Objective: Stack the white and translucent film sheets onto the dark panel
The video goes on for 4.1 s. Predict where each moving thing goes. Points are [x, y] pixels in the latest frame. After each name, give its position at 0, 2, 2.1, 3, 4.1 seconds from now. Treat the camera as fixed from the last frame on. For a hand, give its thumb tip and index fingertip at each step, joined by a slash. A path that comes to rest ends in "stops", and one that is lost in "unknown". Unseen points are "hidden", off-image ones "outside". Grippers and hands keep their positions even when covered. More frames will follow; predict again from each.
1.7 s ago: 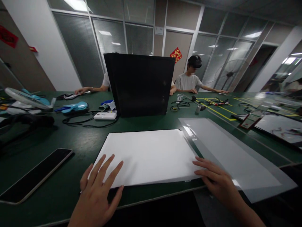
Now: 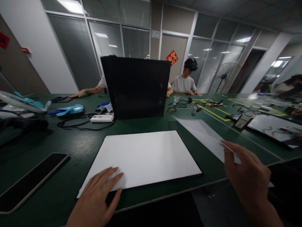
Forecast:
frosted translucent film sheet: hidden hidden hidden [213, 144] [142, 158]
left hand: [119, 189]/[123, 174] [123, 190]/[127, 169] [123, 191]/[127, 169] [122, 191]/[126, 170] [119, 187]/[123, 172]

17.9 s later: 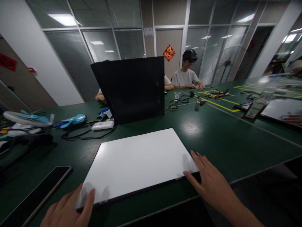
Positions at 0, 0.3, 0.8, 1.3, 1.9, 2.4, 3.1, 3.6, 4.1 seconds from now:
dark rectangular panel: [139, 163] [143, 167] [212, 160] [241, 157] [216, 138] [201, 161] hidden hidden [128, 181]
white sheet: [139, 162] [143, 166] [208, 156] [237, 153] [219, 132] [237, 137] [219, 135] [209, 141] [196, 149]
right hand: [185, 173]/[190, 153] [199, 197]/[200, 170] unknown

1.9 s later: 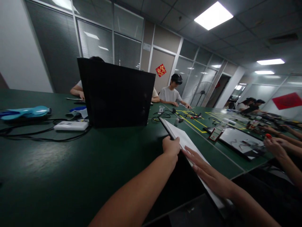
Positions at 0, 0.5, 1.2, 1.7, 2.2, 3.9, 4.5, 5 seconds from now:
dark rectangular panel: [186, 156] [171, 178] hidden hidden [94, 198] stops
white sheet: [190, 150] [201, 156] [188, 153] [180, 158] [169, 165] [107, 186] stops
translucent film sheet: hidden hidden hidden hidden hidden [177, 162] [106, 187] [108, 185]
translucent film sheet: hidden hidden hidden hidden hidden [203, 166] [203, 166] [186, 167]
left hand: [178, 135]/[175, 135] [156, 139]/[156, 141] unknown
right hand: [192, 167]/[184, 151] [186, 165]/[182, 157] [195, 188]/[189, 173] unknown

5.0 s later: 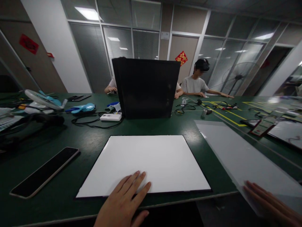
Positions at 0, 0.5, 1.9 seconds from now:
translucent film sheet: [226, 154] [201, 151] hidden
frosted translucent film sheet: [248, 156] [248, 156] [222, 150]
left hand: [143, 205]/[151, 184] [139, 198]/[148, 181] [142, 199]/[150, 188]

